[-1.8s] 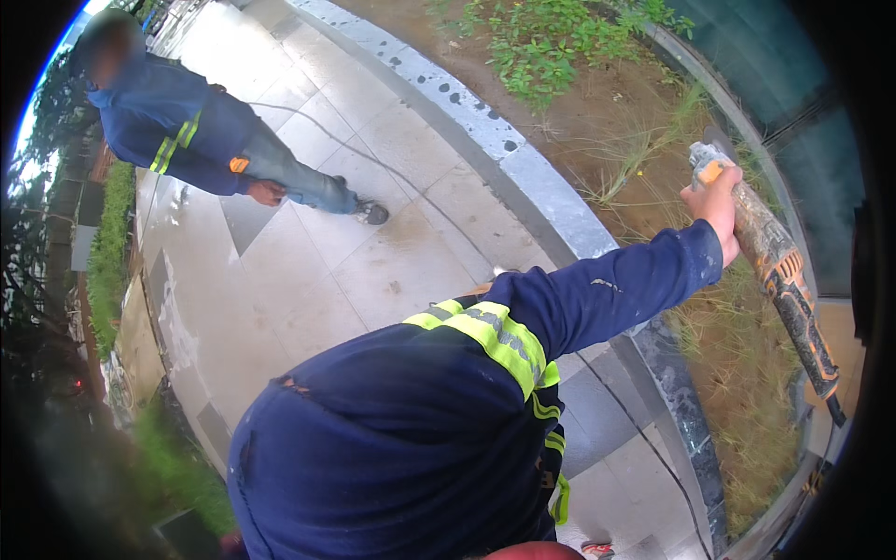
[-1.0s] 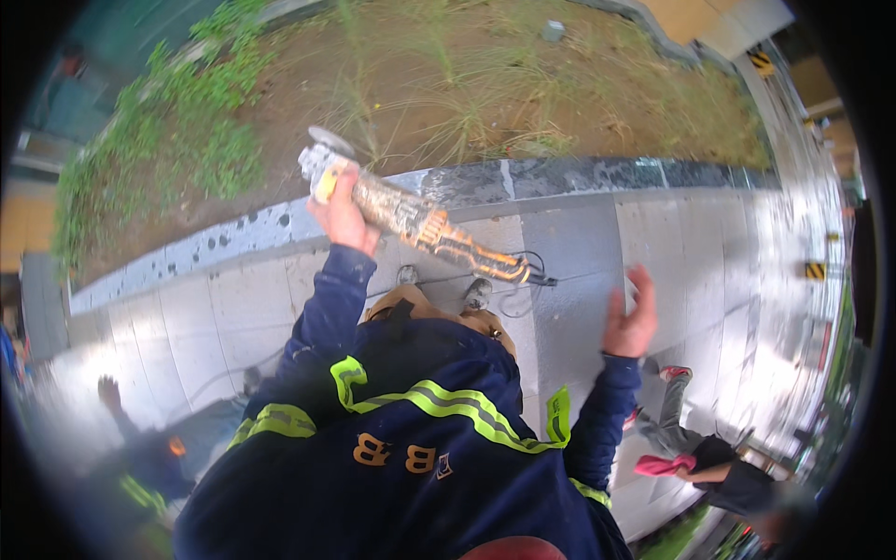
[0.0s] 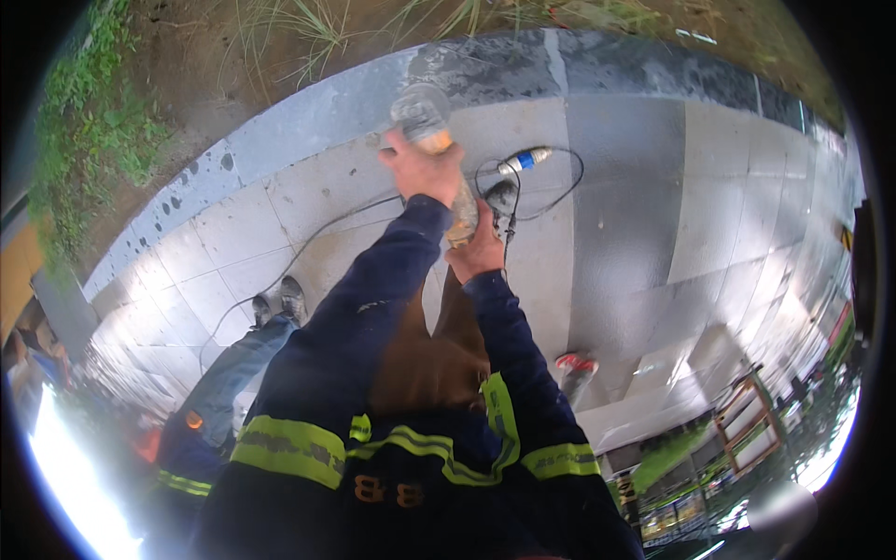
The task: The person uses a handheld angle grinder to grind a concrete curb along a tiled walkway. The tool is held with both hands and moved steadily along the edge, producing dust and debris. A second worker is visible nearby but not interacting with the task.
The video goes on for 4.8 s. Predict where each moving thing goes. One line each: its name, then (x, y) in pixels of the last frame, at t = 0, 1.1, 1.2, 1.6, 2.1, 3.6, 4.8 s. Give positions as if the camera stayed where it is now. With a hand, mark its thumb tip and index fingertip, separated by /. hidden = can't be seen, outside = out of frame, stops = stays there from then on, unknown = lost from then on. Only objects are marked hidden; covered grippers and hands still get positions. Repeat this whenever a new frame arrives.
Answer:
orange and grey angle grinder: (445, 175) (453, 119) (456, 115) (467, 110) stops
left hand: (453, 150)/(398, 134) (467, 108)/(426, 85) (469, 103)/(430, 81) (479, 101)/(440, 77) stops
right hand: (453, 245)/(478, 199) (442, 186)/(485, 162) (445, 178)/(488, 155) (453, 173)/(493, 155) (455, 175)/(495, 153) stops

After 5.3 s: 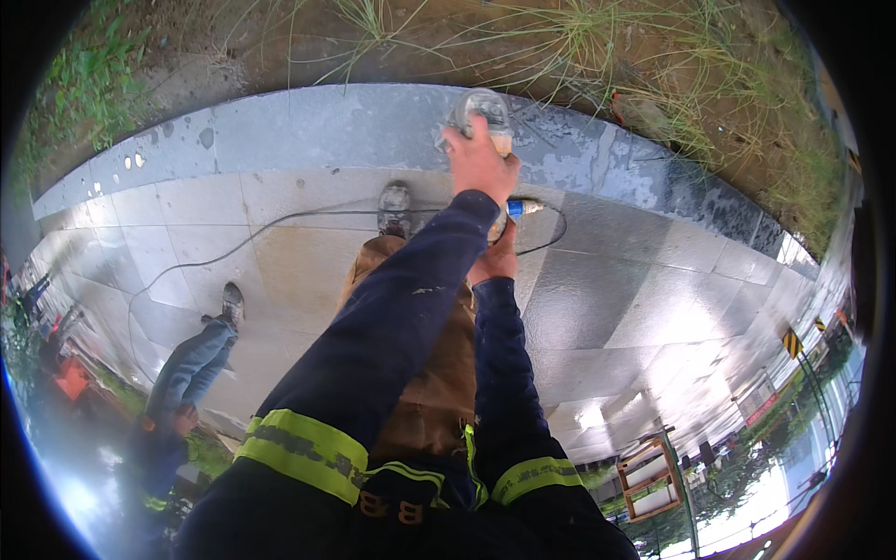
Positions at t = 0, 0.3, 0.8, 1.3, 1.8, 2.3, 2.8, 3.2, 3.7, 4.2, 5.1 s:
orange and grey angle grinder: (490, 164) (490, 166) (494, 174) (484, 176) (483, 183) (489, 173) (479, 188) (476, 180) (477, 174) (470, 182) (468, 173)
left hand: (505, 155)/(471, 117) (505, 161)/(473, 123) (512, 171)/(479, 127) (507, 170)/(470, 131) (501, 173)/(463, 136) (510, 169)/(475, 129) (500, 182)/(460, 142) (495, 170)/(456, 131) (494, 173)/(455, 134) (488, 174)/(446, 140) (490, 166)/(449, 134)
right hand: (457, 235)/(505, 216) (457, 234)/(503, 215) (462, 244)/(509, 225) (460, 247)/(507, 224) (463, 249)/(505, 228) (461, 247)/(505, 225) (457, 257)/(501, 235) (453, 249)/(499, 225) (450, 252)/(495, 229) (448, 254)/(493, 229) (450, 253)/(488, 223)

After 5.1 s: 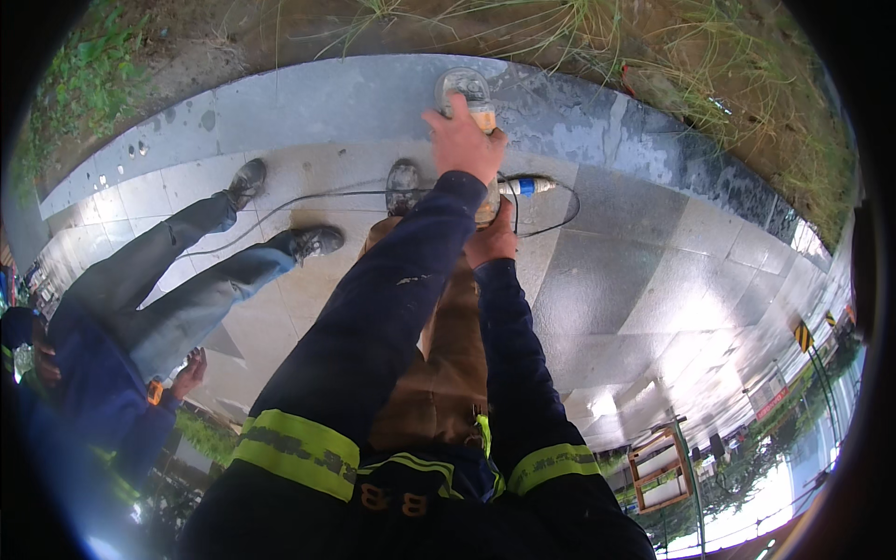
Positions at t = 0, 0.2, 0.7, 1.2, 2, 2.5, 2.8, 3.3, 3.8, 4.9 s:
orange and grey angle grinder: (475, 144) (475, 156) (481, 158) (480, 148) (475, 168) (470, 164) (471, 165) (463, 170) (471, 156) (464, 171)
left hand: (498, 136)/(454, 104) (497, 140)/(464, 108) (502, 137)/(474, 115) (502, 131)/(474, 107) (497, 152)/(470, 127) (489, 145)/(460, 123) (492, 146)/(462, 124) (479, 150)/(450, 130) (492, 135)/(459, 115) (483, 150)/(452, 128)
right hand: (458, 229)/(498, 197) (456, 233)/(498, 209) (457, 233)/(501, 211) (459, 234)/(499, 206) (450, 244)/(494, 220) (458, 251)/(492, 216) (464, 250)/(497, 217) (462, 255)/(490, 217) (464, 241)/(497, 205) (460, 252)/(490, 215)

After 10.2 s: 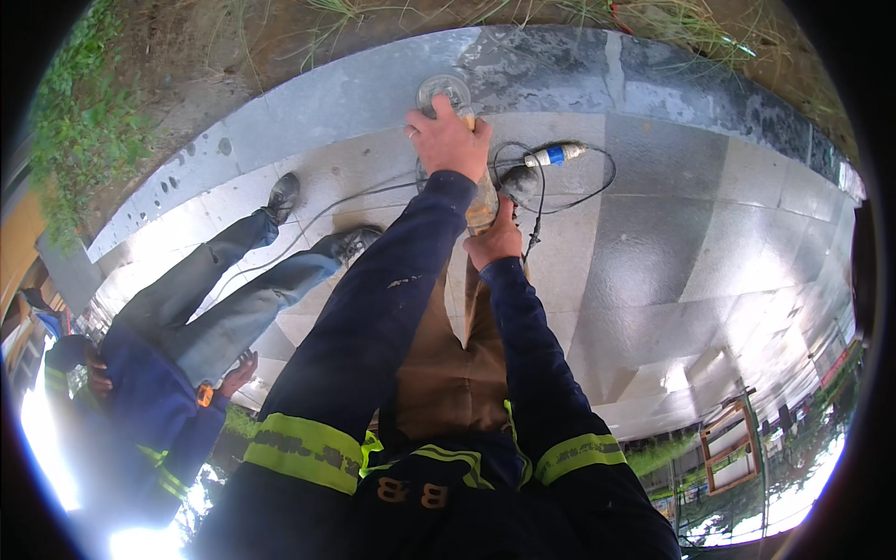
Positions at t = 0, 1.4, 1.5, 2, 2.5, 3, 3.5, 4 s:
orange and grey angle grinder: (463, 148) (466, 156) (459, 154) (458, 166) (457, 168) (459, 160) (458, 165) (466, 167)
left hand: (480, 124)/(442, 106) (482, 131)/(445, 117) (475, 131)/(438, 117) (470, 142)/(435, 127) (469, 144)/(430, 129) (475, 139)/(436, 124) (473, 137)/(438, 123) (479, 144)/(445, 128)

